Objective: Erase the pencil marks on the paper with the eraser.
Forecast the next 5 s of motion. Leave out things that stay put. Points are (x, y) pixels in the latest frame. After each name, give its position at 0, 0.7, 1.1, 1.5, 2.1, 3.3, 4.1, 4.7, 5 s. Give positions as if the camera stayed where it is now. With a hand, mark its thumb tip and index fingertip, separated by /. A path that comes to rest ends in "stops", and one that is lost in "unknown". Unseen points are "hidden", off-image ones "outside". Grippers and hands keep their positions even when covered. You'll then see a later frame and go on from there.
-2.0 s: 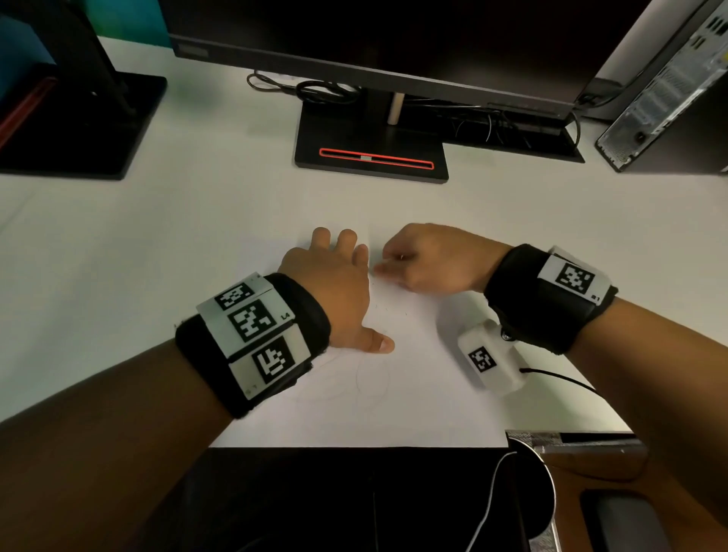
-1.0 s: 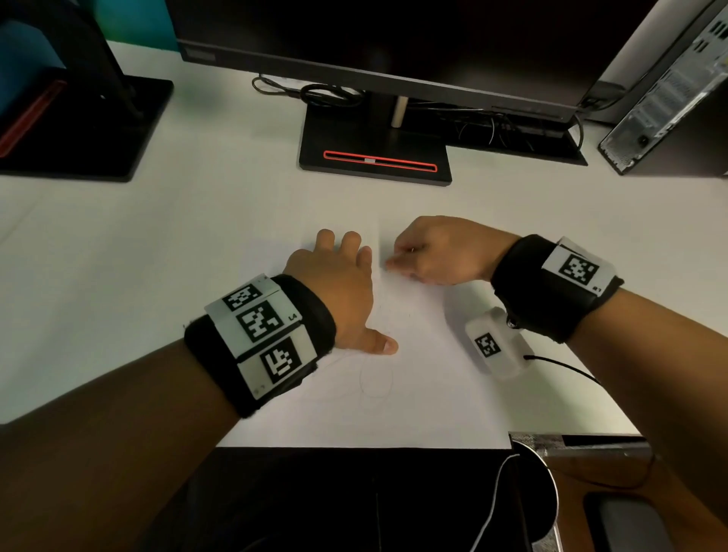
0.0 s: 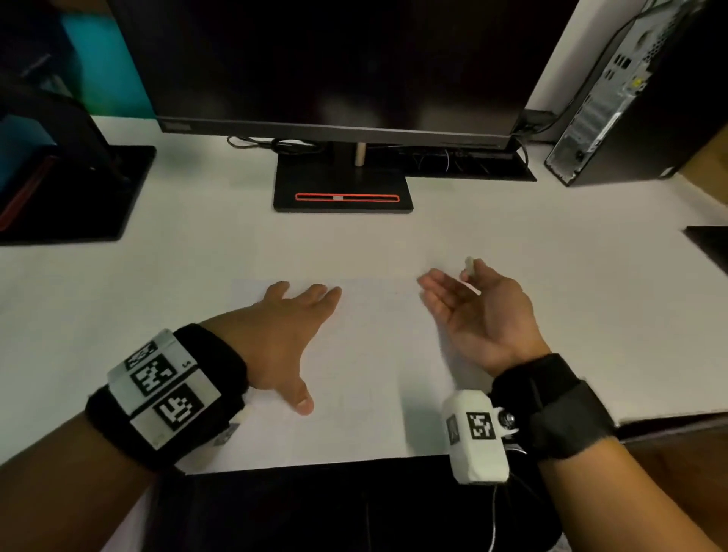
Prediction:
small white eraser: (469, 265) (397, 276) (460, 231) (454, 240) (399, 284) (390, 341) (374, 341) (365, 345) (364, 360)
left hand: (309, 411)/(336, 288) (321, 417)/(320, 275) (319, 419)/(317, 278) (318, 421)/(332, 286) (330, 422)/(343, 298) (338, 426)/(348, 296) (342, 426)/(346, 296) (349, 423)/(361, 308) (349, 435)/(360, 306)
right hand: (470, 261)/(466, 275) (393, 277)/(381, 296) (457, 232)/(451, 244) (453, 240)/(446, 251) (399, 278)/(424, 293) (392, 351)/(393, 351) (375, 349)/(381, 351) (363, 353)/(375, 356) (363, 363)/(379, 368)

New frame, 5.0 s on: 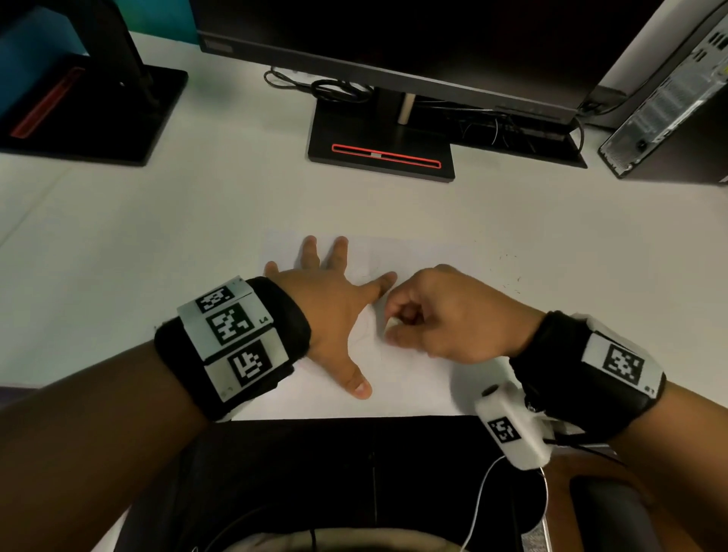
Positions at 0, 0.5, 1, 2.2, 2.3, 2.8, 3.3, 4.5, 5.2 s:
small white eraser: (391, 326) (403, 322) (416, 326) (411, 349) (423, 340) (412, 355) (430, 336) (415, 363) (409, 355)
right hand: (390, 329)/(407, 336) (400, 327)/(416, 338) (411, 332)/(425, 344) (406, 354)/(419, 363) (418, 342)/(431, 352) (409, 360)/(422, 367) (424, 345)/(439, 352) (409, 370)/(420, 377) (401, 360)/(412, 367)

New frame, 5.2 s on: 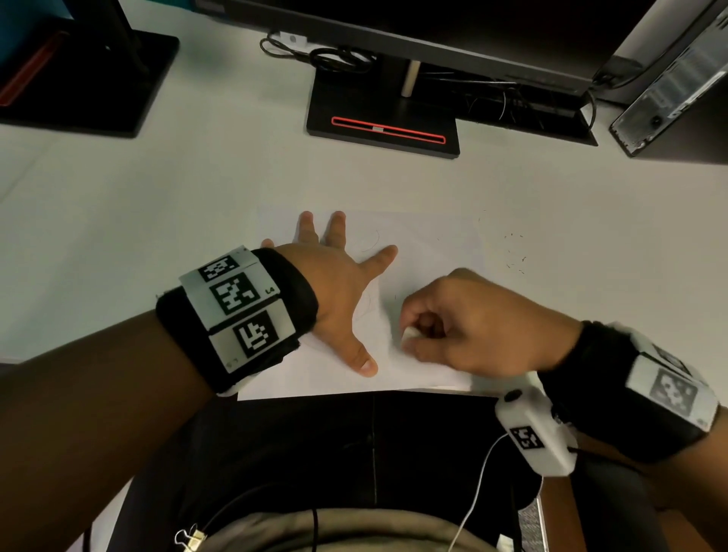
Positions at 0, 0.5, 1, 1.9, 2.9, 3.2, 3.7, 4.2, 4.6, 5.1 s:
small white eraser: (409, 335) (394, 342) (402, 313) (439, 322) (425, 312) (415, 317) (394, 341) (402, 325) (384, 342) (390, 315)
white paper sheet with pencil marks: (370, 296) (370, 296) (370, 296) (364, 274) stops
left hand: (372, 375)/(390, 245) (375, 375)/(390, 245) (375, 374)/(391, 244) (376, 343)/(409, 255) (357, 367)/(409, 267) stops
right hand: (401, 340)/(412, 346) (389, 350)/(398, 355) (395, 321)/(408, 328) (433, 328)/(443, 334) (419, 317)/(440, 327) (409, 320)/(434, 331) (387, 345)/(419, 359) (390, 324)/(421, 348) (373, 340)/(406, 364) (382, 313)/(416, 339)

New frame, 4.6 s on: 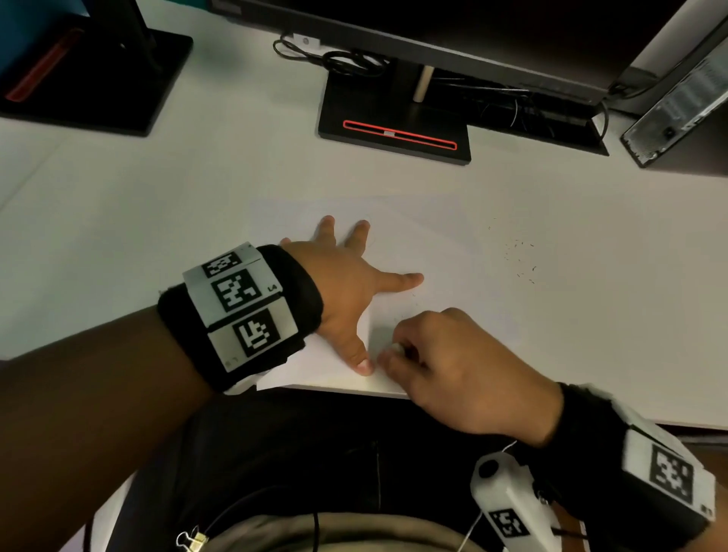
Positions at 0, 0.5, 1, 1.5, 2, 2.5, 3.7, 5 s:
small white eraser: (394, 349) (400, 322) (399, 299) (387, 305) (393, 287) (389, 281) (408, 266) (417, 306)
white paper sheet with pencil marks: (371, 281) (371, 281) (371, 281) (371, 281) (371, 281) (368, 282) (369, 282) (382, 303)
left hand: (370, 374)/(417, 271) (368, 374)/(417, 272) (362, 373)/(376, 239) (363, 374)/(370, 237) (365, 372)/(365, 234) (366, 371)/(362, 232) (333, 360)/(356, 228) (328, 381)/(363, 249)
right hand: (382, 348)/(415, 373) (391, 320)/(426, 348) (395, 293)/(431, 316) (385, 300)/(423, 319) (390, 283)/(425, 299) (386, 277)/(423, 297) (406, 262)/(417, 291) (419, 297)/(387, 320)

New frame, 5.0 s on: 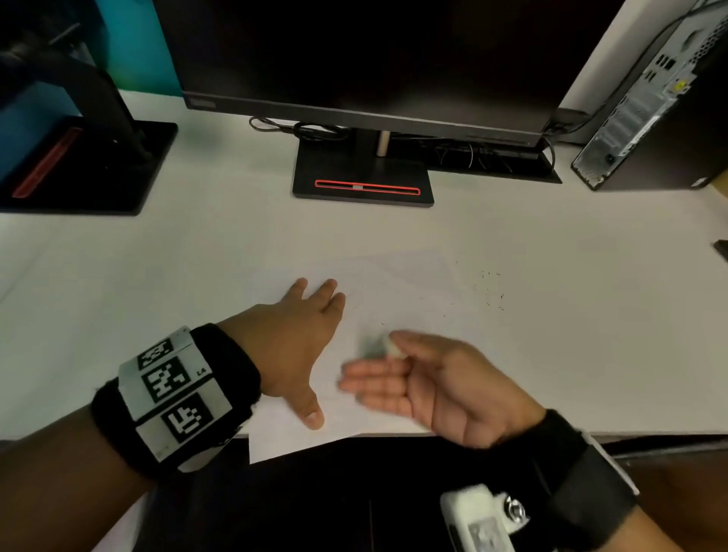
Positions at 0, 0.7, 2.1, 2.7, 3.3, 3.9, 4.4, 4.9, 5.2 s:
small white eraser: (391, 345) (482, 254) (386, 329) (370, 324) (365, 321) (358, 313) (364, 290) (357, 302) (351, 305)
left hand: (314, 427)/(340, 296) (313, 427)/(332, 289) (332, 404)/(335, 284) (334, 404)/(336, 283) (333, 404)/(332, 288) (334, 402)/(332, 285) (337, 401)/(328, 281) stops
right hand: (392, 337)/(367, 361) (481, 252)/(475, 260) (382, 324)/(408, 339) (364, 318)/(392, 335) (360, 316)/(389, 332) (352, 306)/(385, 322) (356, 283)/(389, 304) (350, 293)/(388, 310) (346, 294)/(383, 312)

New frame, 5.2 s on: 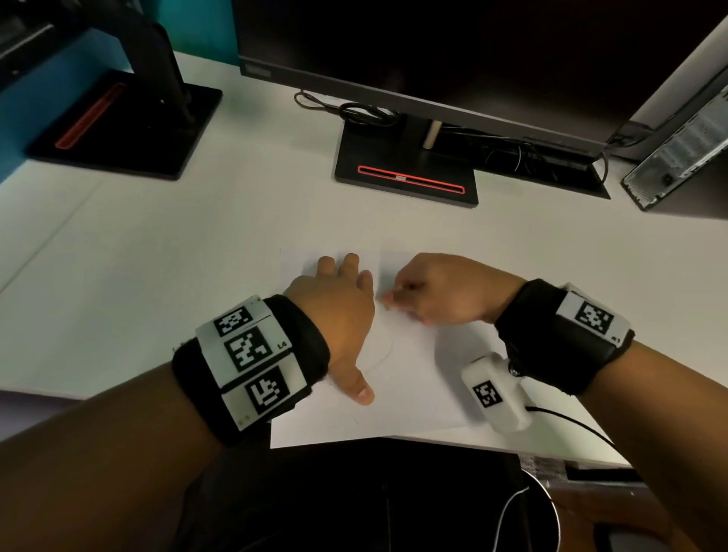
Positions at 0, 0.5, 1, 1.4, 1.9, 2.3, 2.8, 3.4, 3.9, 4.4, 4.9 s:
small white eraser: (387, 300) (397, 274) (387, 283) (392, 266) (380, 274) (402, 261) (389, 279) (419, 258) (386, 274) (402, 258) (376, 272)
right hand: (384, 288)/(419, 311) (391, 266)/(421, 291) (382, 272)/(415, 298) (389, 256)/(420, 282) (379, 264)/(414, 285) (399, 252)/(433, 269) (389, 269)/(424, 285) (419, 250)/(445, 268) (388, 265)/(422, 279) (399, 251)/(429, 271) (373, 263)/(409, 284)

